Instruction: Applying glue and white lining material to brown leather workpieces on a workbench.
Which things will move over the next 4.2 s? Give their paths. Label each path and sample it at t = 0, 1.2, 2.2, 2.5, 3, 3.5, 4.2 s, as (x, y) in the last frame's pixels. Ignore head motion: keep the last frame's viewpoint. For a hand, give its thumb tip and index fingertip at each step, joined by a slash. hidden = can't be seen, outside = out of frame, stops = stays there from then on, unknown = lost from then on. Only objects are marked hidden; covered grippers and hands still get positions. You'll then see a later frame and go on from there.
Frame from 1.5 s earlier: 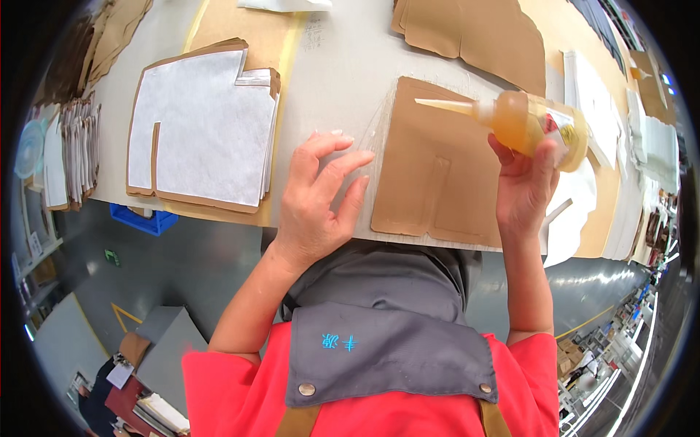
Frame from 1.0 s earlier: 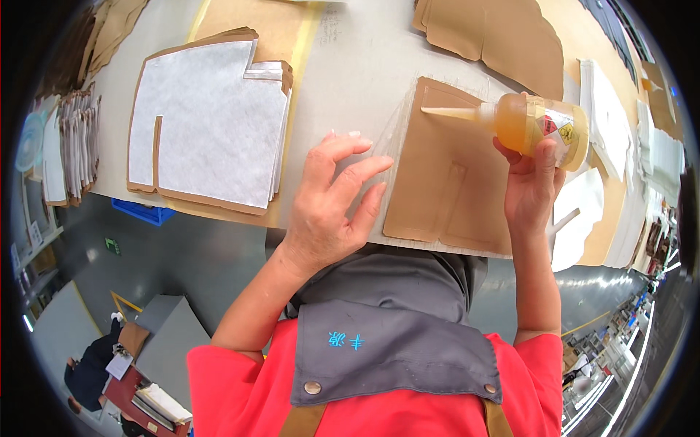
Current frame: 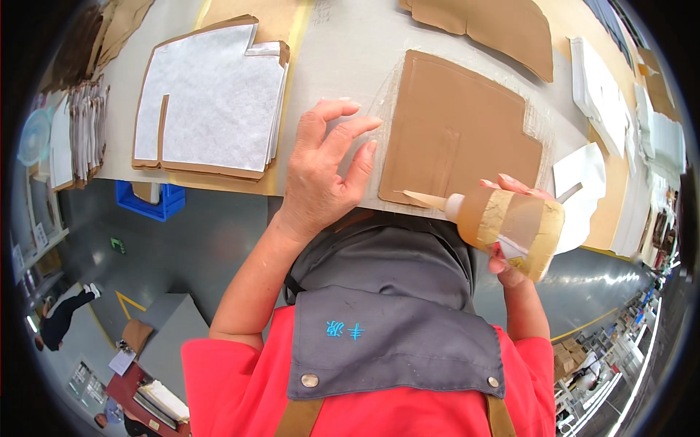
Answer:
glue squeeze bottle: (503, 224) (618, 204) stops
white slotted lining sheet: (580, 191) (559, 193) (627, 210) (538, 149) (478, 163) (478, 148) (475, 150)
left hand: (365, 145)/(374, 124) (518, 256)/(545, 244) (651, 235)/(634, 233) (543, 115)/(537, 109) (426, 132)/(427, 116) (428, 117)/(429, 111) (425, 123)/(414, 109)
right hand: (482, 286)/(530, 188) (579, 159)/(578, 161) (634, 270)/(631, 210) (554, 213)/(547, 191) (532, 197)/(527, 180) (529, 182)/(525, 168) (527, 183)/(523, 169)

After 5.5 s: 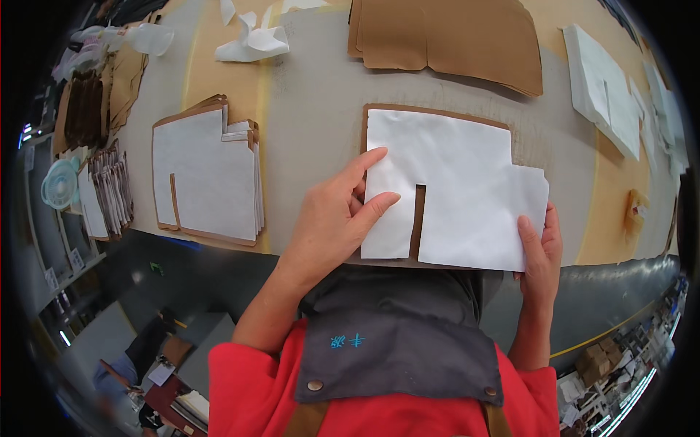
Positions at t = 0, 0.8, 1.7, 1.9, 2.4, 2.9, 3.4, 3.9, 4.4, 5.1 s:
white slotted lining sheet: (451, 190) (447, 188) (445, 191) (444, 184) (444, 184) (444, 184) (444, 184) (444, 184) (444, 184) (431, 184)
left hand: (390, 197)/(380, 156) (381, 217)/(381, 178) (356, 210)/(359, 197) (431, 211)/(447, 187) (495, 231)/(519, 209) (491, 276)/(526, 241) (408, 170)/(417, 116) (397, 270)/(420, 212) (389, 142)/(376, 88) (348, 128)/(349, 97)
right hand: (525, 214)/(526, 197) (522, 214)/(527, 195) (521, 224)/(548, 198) (522, 227)/(547, 200) (534, 224)/(562, 204) (548, 227)/(570, 200) (449, 173)/(479, 114) (421, 280)/(440, 204) (432, 135)/(435, 115) (428, 124)/(419, 123)

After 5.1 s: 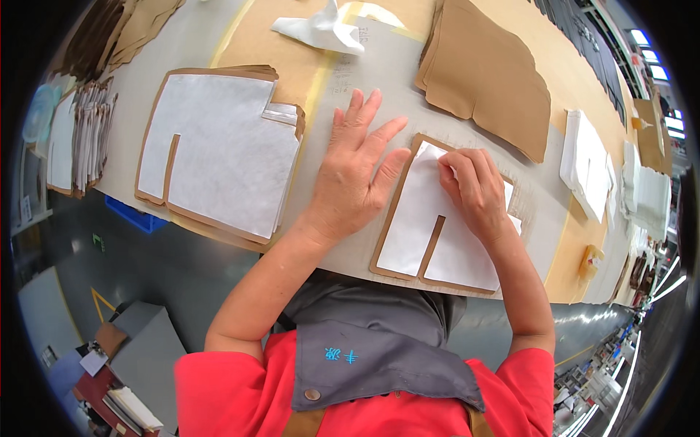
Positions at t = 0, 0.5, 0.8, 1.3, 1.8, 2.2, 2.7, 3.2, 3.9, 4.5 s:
brown leather piece: (448, 219) (448, 219) (448, 219) (448, 219) (448, 219) (448, 219) (444, 217) (465, 232) (222, 153) (222, 153)
white slotted lining sheet: (448, 216) (448, 214) (448, 213) (453, 203) (575, 279) (563, 257) stops
white slotted lining sheet: hidden hidden hidden (461, 240) (461, 240) (461, 240) (458, 227) (472, 243) (224, 156) (224, 156)
left hand: (398, 149)/(402, 121) (423, 186)/(421, 143) (418, 177)/(420, 169) (415, 165)/(419, 160) (410, 160)/(421, 151) (460, 218)/(482, 178) (455, 332)/(488, 302) (391, 235)/(381, 170) (134, 164)/(117, 144) (374, 97)/(372, 75)
right hand: (450, 164)/(450, 162) (451, 169)/(452, 168) (452, 174)/(466, 146) (470, 210)/(475, 209) (615, 296)/(621, 283) (577, 218)/(586, 201) (489, 184)/(502, 159) (537, 227)/(550, 218) (362, 62)/(379, 50) (462, 99)/(464, 95)

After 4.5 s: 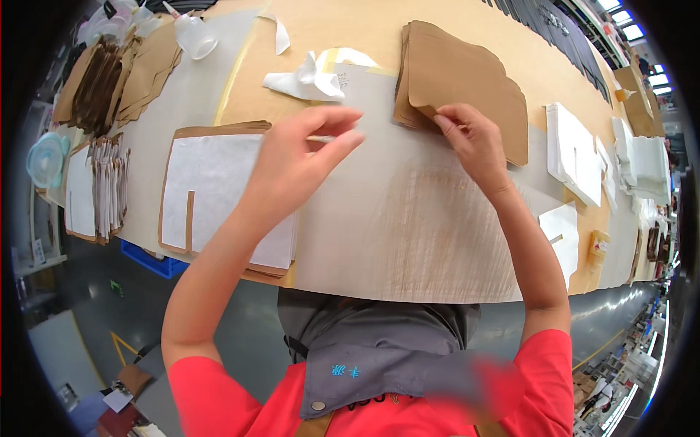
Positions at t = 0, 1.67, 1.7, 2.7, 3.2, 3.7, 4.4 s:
glue squeeze bottle: (598, 248) (609, 258) (607, 256) (417, 56) (398, 58) (547, 180) (469, 221)
brown leather piece: (465, 87) (446, 238) stops
crumpled white cloth: (306, 82) (306, 82) (306, 82) (314, 80) (327, 100) (311, 86) (311, 86)
left hand: (356, 138)/(352, 117) (394, 221)/(398, 190) (398, 220)/(402, 190) (305, 95)/(301, 72) (313, 105)/(308, 102) (279, 109)/(291, 82) (395, 262)/(401, 241)
right hand: (440, 121)/(441, 116) (592, 240)/(611, 241) (600, 246)/(618, 250) (416, 55)/(414, 43) (403, 48)/(396, 46) (573, 186)/(554, 148) (442, 276)/(507, 210)

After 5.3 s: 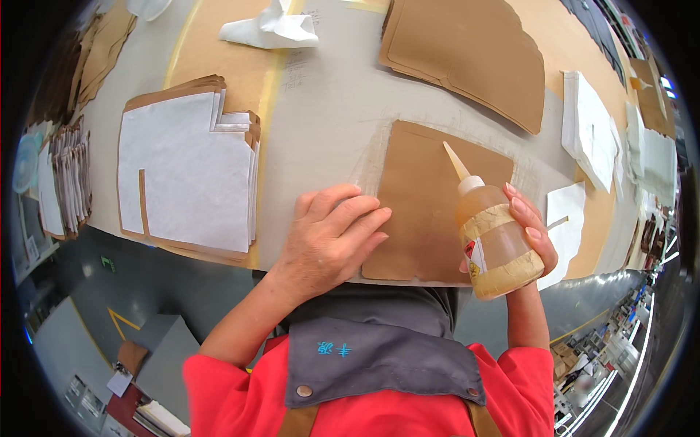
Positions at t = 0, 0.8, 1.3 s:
glue squeeze bottle: (494, 238) (538, 249) (546, 260)
left hand: (376, 236)/(384, 214) (353, 243)/(364, 225) (352, 242)/(362, 223)
right hand: (487, 245)/(520, 231) (493, 270)/(565, 245) (511, 287)/(572, 249)

